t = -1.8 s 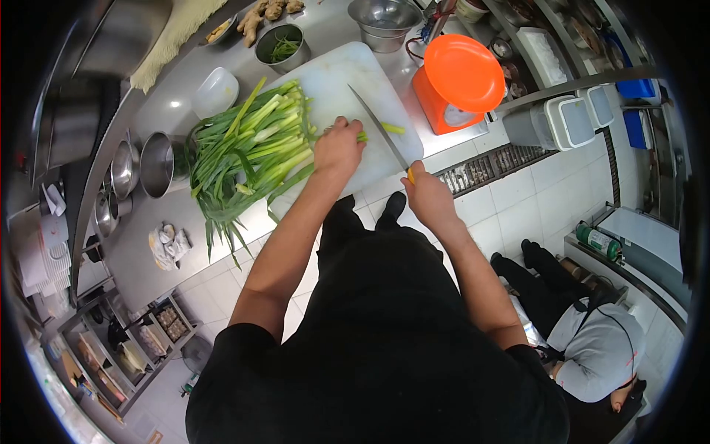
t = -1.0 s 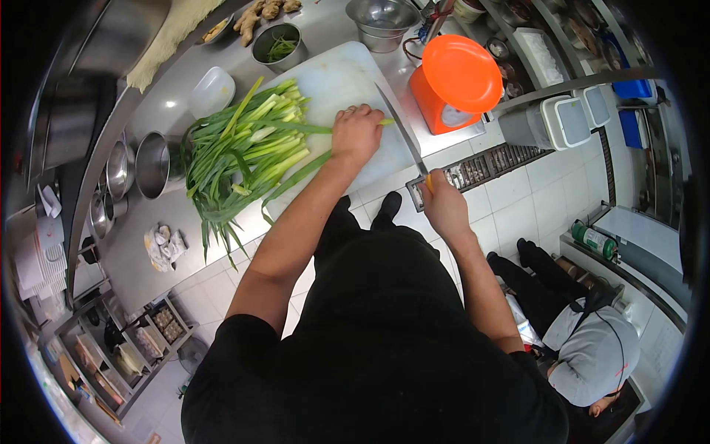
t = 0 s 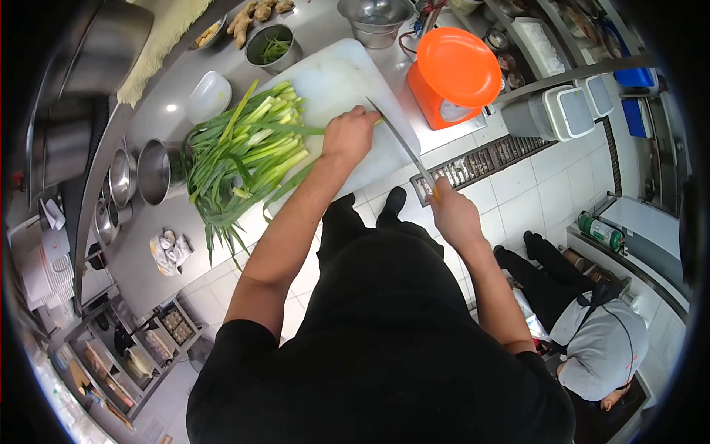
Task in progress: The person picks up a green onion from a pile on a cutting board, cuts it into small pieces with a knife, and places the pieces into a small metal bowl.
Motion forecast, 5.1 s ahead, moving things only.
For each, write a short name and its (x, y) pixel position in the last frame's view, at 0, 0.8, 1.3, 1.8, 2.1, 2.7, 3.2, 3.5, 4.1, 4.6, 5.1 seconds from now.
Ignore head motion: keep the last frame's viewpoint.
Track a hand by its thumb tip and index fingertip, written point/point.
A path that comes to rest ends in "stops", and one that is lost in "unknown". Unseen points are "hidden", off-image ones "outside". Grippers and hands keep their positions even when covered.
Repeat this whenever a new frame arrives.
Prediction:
chef's knife with orange handle: (412, 155) (405, 151) (405, 156) (406, 163) (399, 154) (402, 162) (401, 162) (398, 157) (400, 156) (412, 162) (435, 191)
left hand: (369, 128)/(376, 119) (368, 127)/(373, 120) (368, 128)/(371, 121) (366, 128)/(367, 123) (366, 128)/(366, 123) (365, 127)/(364, 123) (363, 128)/(362, 124) (362, 127)/(361, 125) (359, 130)/(359, 124) (374, 138)/(360, 106) (364, 102)/(359, 87)
right hand: (430, 198)/(441, 195) (422, 191)/(433, 186) (422, 198)/(434, 193) (420, 203)/(433, 198) (416, 193)/(428, 191) (420, 203)/(432, 196) (420, 202)/(431, 195) (418, 196)/(431, 191) (420, 193)/(433, 188) (429, 199)/(442, 175) (446, 219)/(455, 210)

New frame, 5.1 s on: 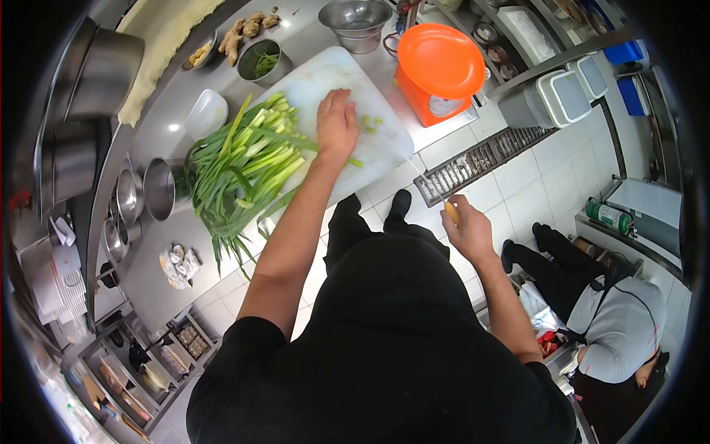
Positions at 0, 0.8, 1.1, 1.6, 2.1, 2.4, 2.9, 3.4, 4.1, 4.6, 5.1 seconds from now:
chef's knife with orange handle: (430, 186) (385, 162) (385, 158) (341, 155) (173, 212) (260, 168) (390, 157) (406, 142) (401, 144) (412, 140) (391, 139)
green onion leaf: (311, 145) (311, 145) (311, 145) (311, 145) (311, 145) (311, 145) hidden hidden hidden (316, 148) (326, 109)
small green onion trimmings: (369, 123) (354, 115) (353, 114) (299, 107) (146, 199) (155, 196) (170, 193) stops
left hand: (353, 106)/(348, 91) (358, 105)/(357, 92) (358, 107)/(357, 94) (296, 103)/(293, 89) (127, 197)/(124, 194) (150, 187)/(145, 184) (333, 121)/(336, 115) (338, 123)/(336, 117) (152, 190)/(146, 186) (329, 156)/(326, 146) (343, 125)/(343, 120)
right hand: (444, 213)/(452, 203) (387, 180)/(397, 190) (387, 176)/(398, 185) (352, 181)/(367, 186) (186, 225)/(199, 211) (273, 195)/(291, 190) (394, 182)/(404, 186) (423, 166)/(437, 166) (410, 171)/(427, 169) (413, 169)/(431, 171) (408, 175)/(423, 173)

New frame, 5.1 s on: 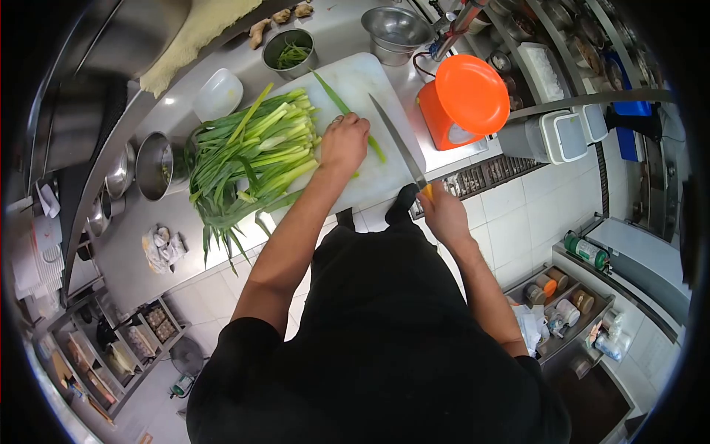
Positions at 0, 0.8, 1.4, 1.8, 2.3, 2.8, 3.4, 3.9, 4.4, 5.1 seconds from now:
chef's knife with orange handle: (408, 158) (401, 169) (379, 139) (394, 167) (377, 142) (384, 162) (382, 164) (372, 147) (382, 170) (367, 149)
left hand: (363, 135)/(364, 130) (370, 142)/(362, 131) (365, 140)/(360, 132) (365, 141)/(360, 132) (359, 142)/(359, 135) (357, 140)/(356, 131) (352, 140)/(351, 133) (358, 148)/(358, 140) (350, 138)/(351, 133) (347, 137)/(346, 129)
right hand: (419, 196)/(433, 196) (417, 207)/(430, 204) (394, 171)/(407, 165) (411, 205)/(423, 199) (392, 173)/(404, 165) (396, 198)/(409, 191) (397, 201)/(410, 193) (386, 183)/(400, 175) (394, 207)/(409, 199) (380, 184)/(394, 176)

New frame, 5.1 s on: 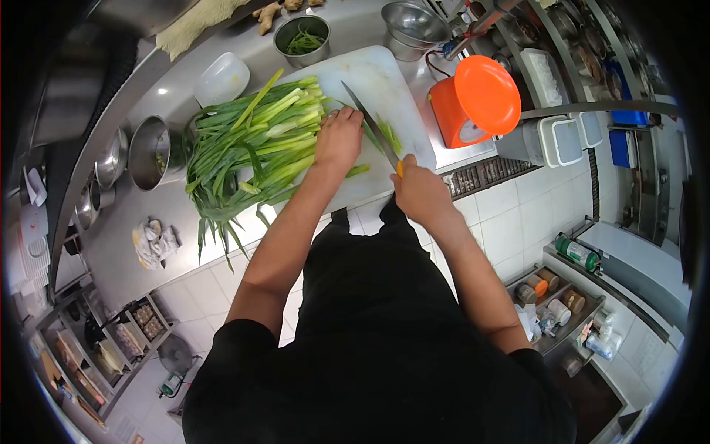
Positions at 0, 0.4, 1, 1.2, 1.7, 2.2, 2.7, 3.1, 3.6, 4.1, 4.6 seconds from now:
chef's knife with orange handle: (383, 142) (384, 156) (378, 139) (377, 147) (368, 125) (429, 192) (403, 184) (376, 113) (418, 161) (420, 165) (412, 138)
green onion leaf: (291, 192) (291, 192) (291, 192) (291, 192) (291, 192) (291, 192) (291, 192) (291, 192) (291, 192) (322, 189) (474, 67)
bunch of sliced green onion strips: (388, 137) (388, 137) (388, 137) (388, 137) (388, 137) (388, 137) (376, 122) (323, 33) (302, 38) stops
left hand: (360, 129)/(359, 121) (361, 131)/(359, 124) (354, 131)/(354, 120) (356, 128)/(354, 123) (356, 136)/(357, 129) (371, 134)/(361, 127) (380, 135)/(367, 127) (333, 42)/(317, 37) (348, 153)/(345, 136) (352, 183)/(356, 173) (443, 157)/(458, 142)
right hand: (395, 178)/(408, 171) (395, 194)/(409, 188) (390, 176)/(404, 171) (387, 185)/(401, 179) (379, 159)/(391, 154) (432, 223)/(440, 234) (408, 213)/(419, 221) (379, 141)/(397, 151) (418, 189)/(430, 198) stops

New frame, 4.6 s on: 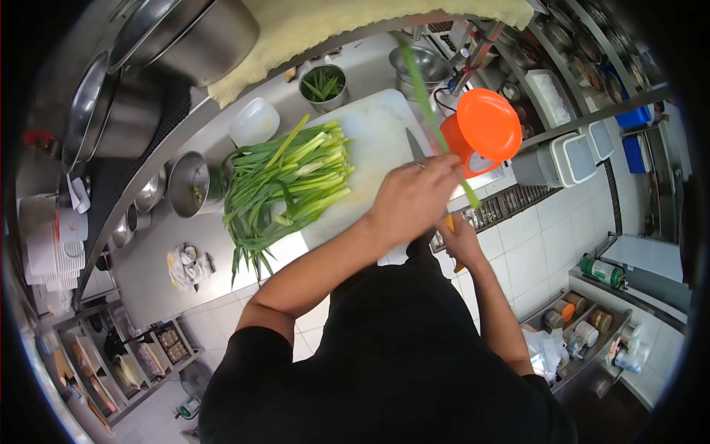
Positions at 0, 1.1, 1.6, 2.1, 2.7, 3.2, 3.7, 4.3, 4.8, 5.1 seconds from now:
chef's knife with orange handle: (426, 172) (428, 194) (412, 166) (412, 179) (420, 194) (406, 168) (411, 188) (412, 192) (402, 167) (407, 187)
green onion leaf: (427, 111) (375, 143) (374, 142) (366, 137) (361, 137) (371, 141) (365, 140) (361, 137) (362, 143) (357, 140)
left hand: (444, 184)/(455, 169) (406, 182)/(405, 172) (400, 178)/(403, 170) (398, 178)/(400, 170) (389, 171)/(390, 159) (394, 179)/(397, 169) (394, 180)/(396, 169) (386, 167)/(387, 156) (390, 177)/(391, 166) (389, 175)/(389, 167)
right hand: (436, 223)/(448, 230) (440, 229)/(453, 225) (424, 199)/(436, 194) (421, 211)/(433, 206) (430, 229)/(443, 224) (416, 197)/(428, 192) (418, 219)/(432, 216) (420, 226)/(434, 220) (410, 195)/(423, 190) (414, 221)/(428, 215)

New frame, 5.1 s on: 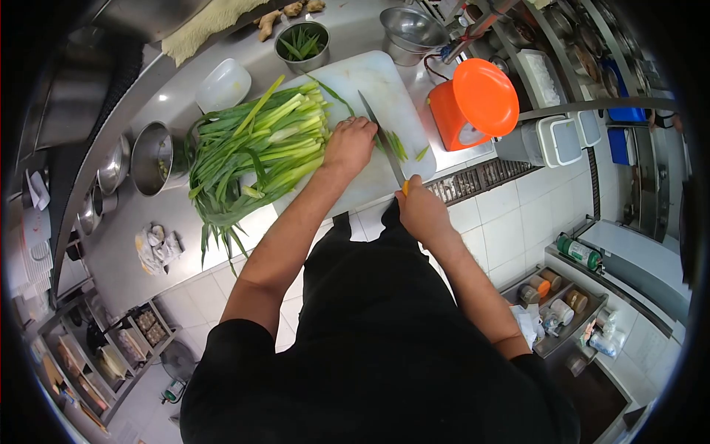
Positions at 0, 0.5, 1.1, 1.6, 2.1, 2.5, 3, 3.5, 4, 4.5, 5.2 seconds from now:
chef's knife with orange handle: (392, 157) (385, 134) (387, 159) (380, 130) (393, 146) (395, 146) (393, 160) (378, 135) (389, 161) (376, 137) (382, 156)
green onion leaf: (343, 102) (350, 104) (347, 103) (355, 115) (359, 107) (358, 113) (349, 119) (353, 124) (348, 119) (356, 122) (354, 115)
right hand: (398, 194)/(413, 188) (393, 167)/(407, 161) (396, 195)/(410, 192) (390, 165)/(403, 161) (401, 180)/(415, 177) (403, 179)/(417, 177) (404, 195)/(418, 190) (390, 168)/(401, 161) (401, 198)/(414, 192) (390, 173)/(402, 165) (391, 193)/(405, 183)

